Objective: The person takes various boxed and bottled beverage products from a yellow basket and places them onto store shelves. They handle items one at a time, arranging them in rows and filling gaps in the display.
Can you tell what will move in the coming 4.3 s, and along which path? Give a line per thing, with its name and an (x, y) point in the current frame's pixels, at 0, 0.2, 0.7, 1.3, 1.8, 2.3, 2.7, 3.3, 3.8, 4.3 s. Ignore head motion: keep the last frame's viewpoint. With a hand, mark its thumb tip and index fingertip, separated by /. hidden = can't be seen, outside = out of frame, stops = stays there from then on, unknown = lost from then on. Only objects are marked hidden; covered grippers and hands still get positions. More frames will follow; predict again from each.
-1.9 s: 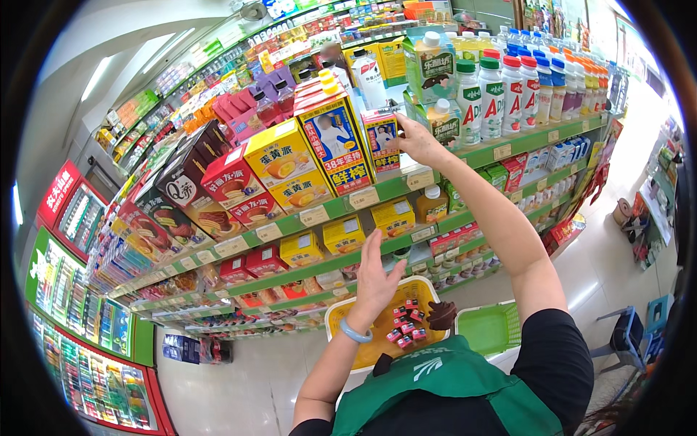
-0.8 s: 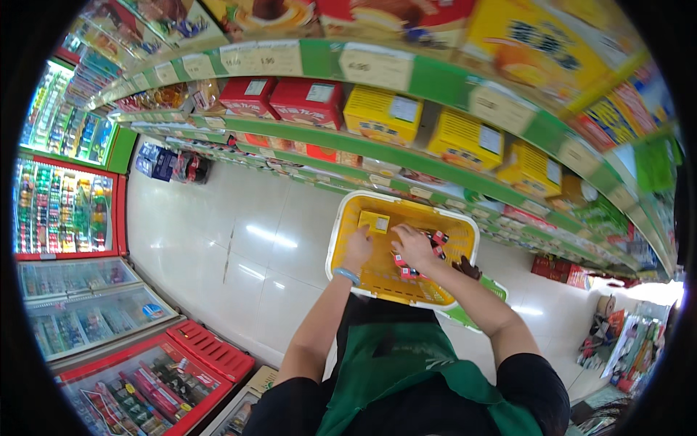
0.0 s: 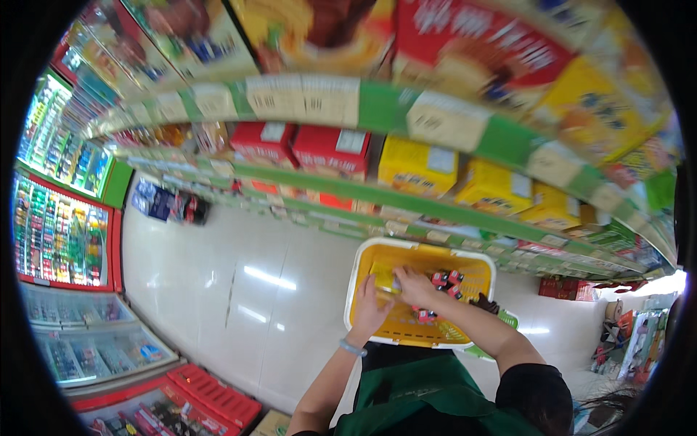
yellow custard pie box: (386, 279) (405, 291) (592, 288) (585, 215) (579, 192) (577, 201) (570, 206) (581, 201) (573, 193) (585, 200)
yellow custard pie box: hidden hidden hidden (576, 25) outside outside outside outside outside (546, 2)
left hand: (390, 301)/(372, 275) (395, 313)/(377, 263) (546, 336)/(586, 197) (569, 264)/(578, 141) (565, 236)/(564, 120) (560, 250)/(561, 134) (553, 255)/(557, 143) (568, 247)/(566, 139) (560, 243)/(554, 132) (573, 246)/(570, 139)
right hand: (396, 296)/(398, 274) (423, 315)/(422, 278) (601, 365)/(665, 271) (600, 53)/outside (579, 11)/outside (572, 7)/outside outside unknown

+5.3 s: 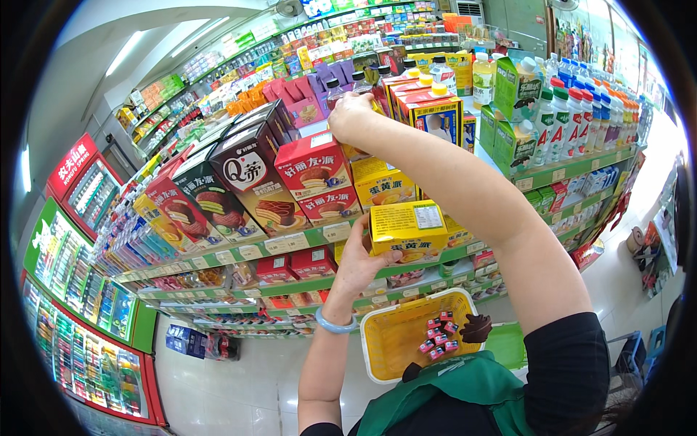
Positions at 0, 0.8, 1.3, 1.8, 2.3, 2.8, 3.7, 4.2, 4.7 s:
yellow custard pie box: (408, 230) (405, 226) (392, 228) (390, 229) (381, 136) (375, 116) (374, 145) (369, 145) (353, 152)
yellow custard pie box: (359, 136) (361, 157) (357, 151) hidden hidden hidden hidden hidden hidden
left hand: (402, 252)/(380, 216) (402, 247)/(380, 211) (390, 251)/(372, 215) (385, 249)/(364, 218) (370, 160)/(338, 131) (327, 148)/(325, 145) (327, 151)/(321, 144) (324, 152)/(311, 133) (428, 315)/(429, 301)
right hand: (341, 133)/(339, 116) (370, 165)/(366, 162) (371, 155)/(362, 151) (374, 156)/(370, 155) (396, 144)/(365, 104) (392, 120)/(364, 83) (387, 151)/(370, 125) (376, 140)/(351, 109) (442, 315)/(440, 309)

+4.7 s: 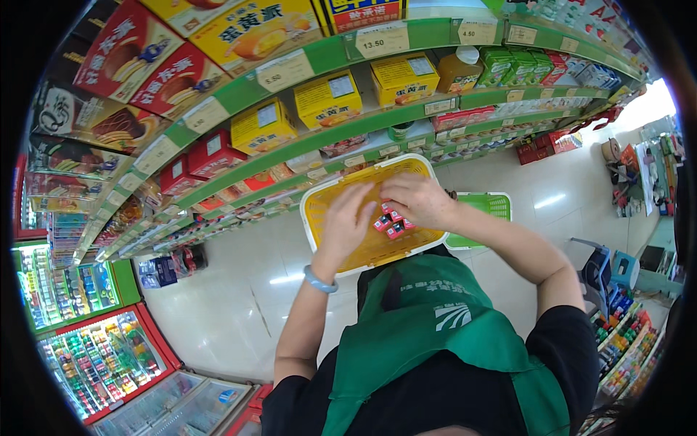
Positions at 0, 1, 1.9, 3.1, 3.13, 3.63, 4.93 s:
small coconut juice carton: hidden (398, 218) outside outside outside outside hidden
left hand: (372, 205)/(371, 185) (397, 233)/(392, 221) (487, 66)/(479, 0) (465, 30)/(429, 12) (463, 28)/(426, 12) (465, 35)/(415, 17) (407, 219)/(403, 214)
right hand: (391, 205)/(388, 197) (400, 211)/(400, 205) outside outside outside outside (412, 209)/(405, 201)

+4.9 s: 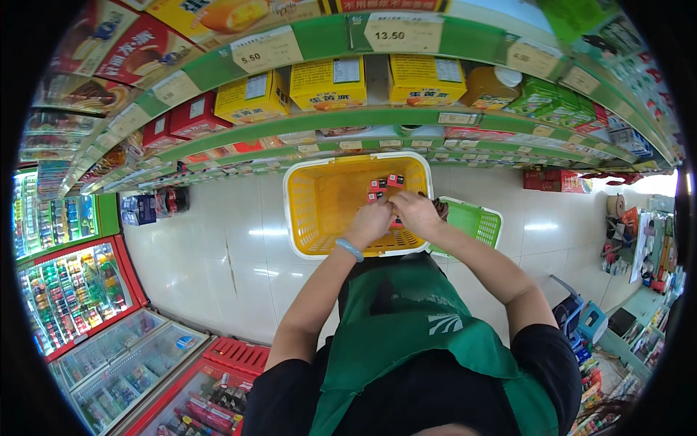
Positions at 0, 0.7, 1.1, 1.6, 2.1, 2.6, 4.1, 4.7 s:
small coconut juice carton: hidden (388, 224) (411, 198) outside outside outside hidden outside
small coconut juice carton: hidden hidden hidden hidden hidden hidden (379, 222) (415, 187)
left hand: (392, 219)/(389, 212) (384, 237)/(383, 222) (396, 212)/(398, 190) (506, 107)/(516, 14) (504, 74)/outside (497, 55)/outside (376, 232)/(376, 216) (411, 211)/(405, 179)
right hand: (399, 212)/(394, 202) (396, 230)/(398, 223) (427, 200)/(429, 181) unknown

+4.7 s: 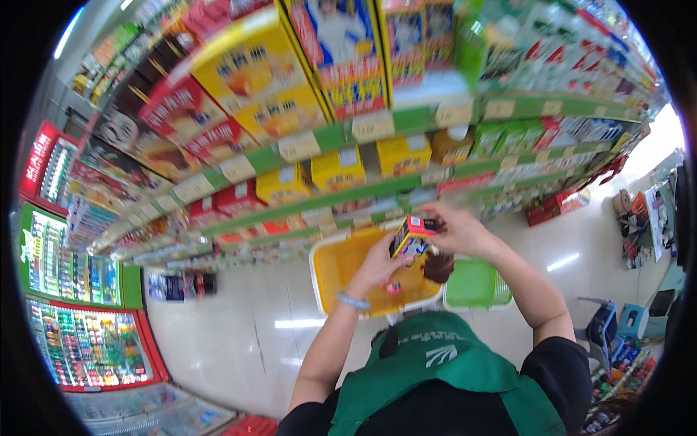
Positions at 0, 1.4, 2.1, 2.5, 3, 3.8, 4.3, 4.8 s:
small coconut juice carton: (413, 239) (438, 40) (436, 34) (473, 10) stops
small coconut juice carton: (404, 247) (404, 247) (404, 247) (404, 247) (403, 249) (409, 246) (432, 73) (386, 57)
left hand: (413, 258)/(405, 235) (443, 123)/(412, 82) (440, 114)/(409, 80) (427, 168)/(424, 140) (408, 279)/(404, 263) (404, 262)/(396, 244) (432, 159)/(410, 108) (429, 141)/(412, 92)
right hand: (429, 240)/(424, 213) (437, 27)/(435, 7) (437, 26)/outside (421, 146)/(411, 118) (408, 263)/(404, 252) (418, 241)/(414, 225) (468, 90)/(468, 34) (412, 56)/(417, 20)

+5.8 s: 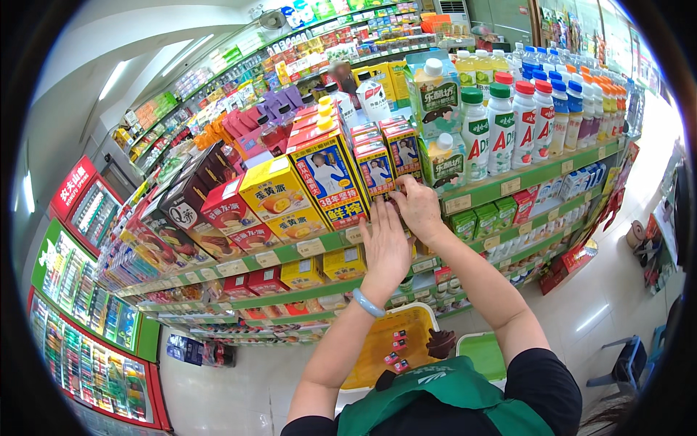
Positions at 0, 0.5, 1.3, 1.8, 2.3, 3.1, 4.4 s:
small coconut juice carton: (401, 366) (401, 366) (401, 367) (401, 367) (406, 332) (412, 175) (409, 171)
left hand: (409, 237)/(388, 202) (403, 229)/(387, 201) (400, 348)/(398, 337) (403, 380)/(401, 368) (404, 346)/(401, 335) (434, 235)/(420, 197) (406, 237)/(402, 208)
right hand: (395, 192)/(399, 183) (396, 189)/(402, 186) (407, 341)/(400, 334) (407, 372)/(403, 366) (407, 325)/(408, 312) (426, 173)/(413, 148) (409, 224)/(404, 206)

